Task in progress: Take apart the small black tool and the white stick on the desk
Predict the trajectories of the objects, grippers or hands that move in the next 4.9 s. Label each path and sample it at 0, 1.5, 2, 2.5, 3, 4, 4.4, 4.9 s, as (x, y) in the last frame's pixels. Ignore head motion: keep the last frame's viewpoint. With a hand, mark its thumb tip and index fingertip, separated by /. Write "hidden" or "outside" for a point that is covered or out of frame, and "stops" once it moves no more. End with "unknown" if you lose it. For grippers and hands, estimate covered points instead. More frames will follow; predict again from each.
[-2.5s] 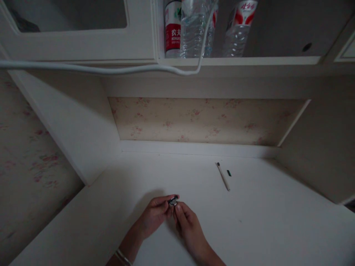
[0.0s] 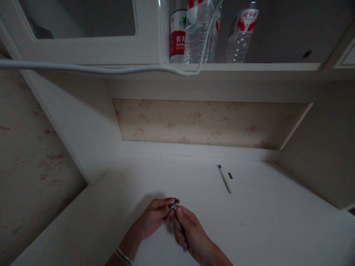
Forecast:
black and silver razor: (179, 223) (181, 216) (180, 216) (181, 218) (180, 218) (182, 213) stops
right hand: (179, 207)/(174, 219) (184, 201)/(175, 219) (181, 203)/(176, 219) (180, 202)/(176, 218) (180, 203)/(177, 218) (182, 201)/(179, 212) (180, 203)/(177, 214) (181, 202)/(179, 217)

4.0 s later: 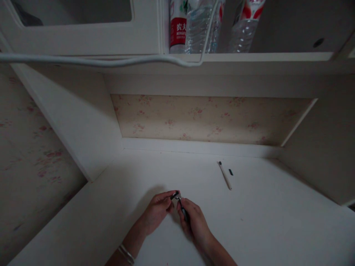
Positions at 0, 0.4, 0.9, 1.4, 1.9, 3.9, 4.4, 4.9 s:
black and silver razor: (183, 210) (182, 211) (182, 211) (182, 213) (180, 211) (181, 211) (181, 217) (180, 222)
left hand: (171, 199)/(176, 192) (172, 200)/(175, 193) (170, 200)/(175, 192) (170, 202)/(174, 194) (168, 195)/(171, 188) (172, 200)/(175, 192) (171, 204)/(178, 195) (168, 210)/(177, 202)

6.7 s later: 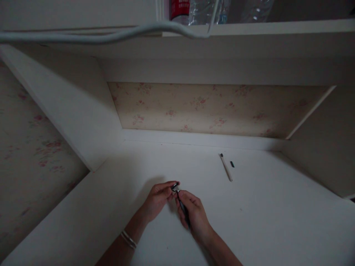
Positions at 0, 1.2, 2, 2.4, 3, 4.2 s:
black and silver razor: (182, 204) (182, 203) (182, 203) (182, 201) (182, 203) (217, 159)
right hand: (180, 192)/(176, 202) (181, 190)/(177, 202) (182, 190)/(176, 204) (179, 192)/(176, 201) (179, 190)/(173, 196) (213, 160)/(217, 158)

